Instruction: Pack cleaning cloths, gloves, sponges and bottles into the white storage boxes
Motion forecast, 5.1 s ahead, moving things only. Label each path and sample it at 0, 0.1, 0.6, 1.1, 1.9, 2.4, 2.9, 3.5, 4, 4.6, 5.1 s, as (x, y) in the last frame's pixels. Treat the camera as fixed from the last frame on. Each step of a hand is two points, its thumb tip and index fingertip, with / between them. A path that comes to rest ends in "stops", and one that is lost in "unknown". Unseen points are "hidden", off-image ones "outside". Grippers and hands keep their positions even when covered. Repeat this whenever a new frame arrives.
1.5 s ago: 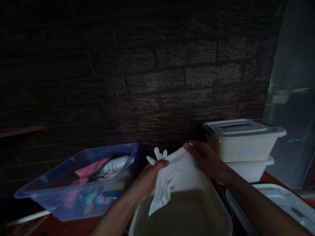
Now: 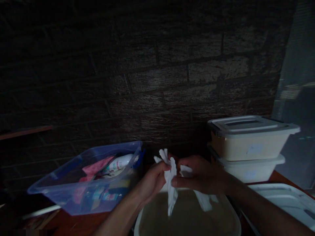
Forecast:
pair of white gloves: (175, 178) (177, 179) (186, 174) (187, 167) (190, 175) (195, 172) (191, 173) (191, 163) (191, 163) (184, 169) (181, 166)
left hand: (171, 165)/(175, 163) (175, 166)/(177, 164) (177, 162)/(172, 159) (167, 151)/(164, 153) (173, 158)/(174, 160) (177, 160)/(182, 157) (178, 170)/(175, 167) (182, 172)/(181, 154) (184, 181)/(187, 179) (175, 158)/(176, 158) (173, 157)/(178, 158)
right hand: (173, 182)/(176, 181) (173, 181)/(178, 186) (181, 154)/(179, 159) (187, 146)/(186, 150) (183, 166)/(183, 169) (186, 160)/(181, 161) (188, 156)/(184, 159) (187, 146)/(185, 150) (189, 144)/(191, 151) (176, 173)/(178, 178) (181, 168)/(186, 176)

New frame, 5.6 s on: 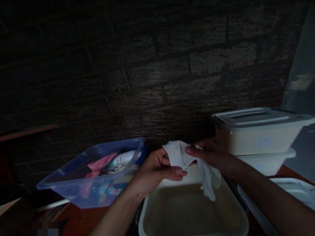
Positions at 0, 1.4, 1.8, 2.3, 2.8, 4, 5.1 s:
pair of white gloves: (190, 161) (191, 156) (188, 164) (190, 158) (189, 165) (189, 165) (195, 170)
left hand: (184, 172)/(184, 155) (186, 167)/(187, 156) (177, 153)/(179, 148) (182, 162)/(183, 158) (179, 153)/(183, 153) (175, 151)/(176, 147) (178, 153)/(185, 155)
right hand: (186, 149)/(190, 161) (189, 158)/(183, 151) (184, 160)/(179, 162) (190, 145)/(189, 156) (186, 149)/(185, 157) (186, 153)/(178, 154) (187, 147)/(184, 147)

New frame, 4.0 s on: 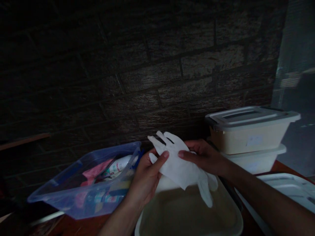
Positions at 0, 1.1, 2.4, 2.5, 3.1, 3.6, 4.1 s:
pair of white gloves: (183, 167) (190, 172) (185, 178) (184, 175) (178, 181) (197, 187) (186, 185)
left hand: (169, 154)/(171, 150) (172, 156)/(180, 158) (170, 154)/(170, 162) (167, 153)/(167, 160) (168, 155)/(166, 161) (175, 164)/(170, 150) (182, 171)/(185, 170)
right hand: (179, 156)/(173, 157) (181, 149)/(178, 150) (177, 155)/(175, 159) (180, 148)/(177, 154) (182, 189)/(179, 182) (187, 177)/(176, 159) (179, 151)/(184, 156)

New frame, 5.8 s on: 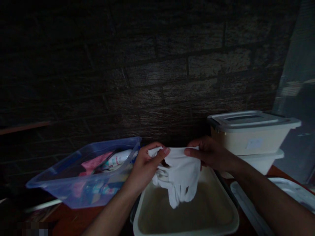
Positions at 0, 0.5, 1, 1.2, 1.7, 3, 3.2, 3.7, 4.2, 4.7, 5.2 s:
pair of white gloves: (180, 172) (187, 177) (184, 180) (180, 177) (183, 158) (183, 179) (185, 168) (189, 184) (175, 177) (180, 178) (184, 182)
left hand: (171, 149)/(168, 153) (190, 180)/(189, 170) (185, 175)/(182, 169) (190, 201)/(188, 180) (179, 164)/(183, 177) (195, 206)/(192, 191) (178, 160)/(179, 152) (175, 154)/(180, 147) (174, 152)/(178, 157) (176, 153)/(180, 159) (184, 167)/(188, 165)
right hand: (185, 153)/(187, 162) (180, 156)/(183, 162) (181, 151)/(186, 158) (182, 146)/(185, 154) (199, 128)/(199, 135) (184, 148)/(183, 154) (187, 147)/(188, 148) (187, 172)/(186, 174) (176, 162)/(176, 168) (182, 170)/(179, 167) (180, 156)/(176, 151)

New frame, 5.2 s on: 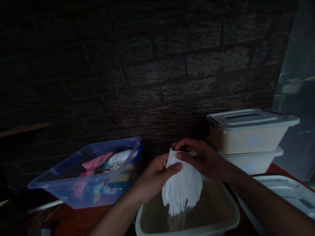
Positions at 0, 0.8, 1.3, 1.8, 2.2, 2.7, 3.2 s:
pair of white gloves: (182, 181) (180, 173) (184, 192) (183, 206) stops
left hand: (183, 166)/(186, 164) (165, 156)/(161, 140) (169, 184)/(171, 159) (172, 186)/(171, 184) (171, 207)/(176, 195) (174, 170)/(177, 164) (172, 168)/(171, 172)
right hand: (178, 155)/(175, 150) (185, 172)/(178, 164) (193, 189)/(187, 182) (188, 189)/(183, 175) (197, 198)/(190, 182) (186, 159)/(187, 158) (182, 165)/(182, 171)

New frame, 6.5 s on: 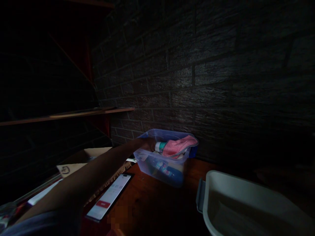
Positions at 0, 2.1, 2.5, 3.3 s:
green textured cleaning cloth: hidden (167, 122) outside (277, 187)

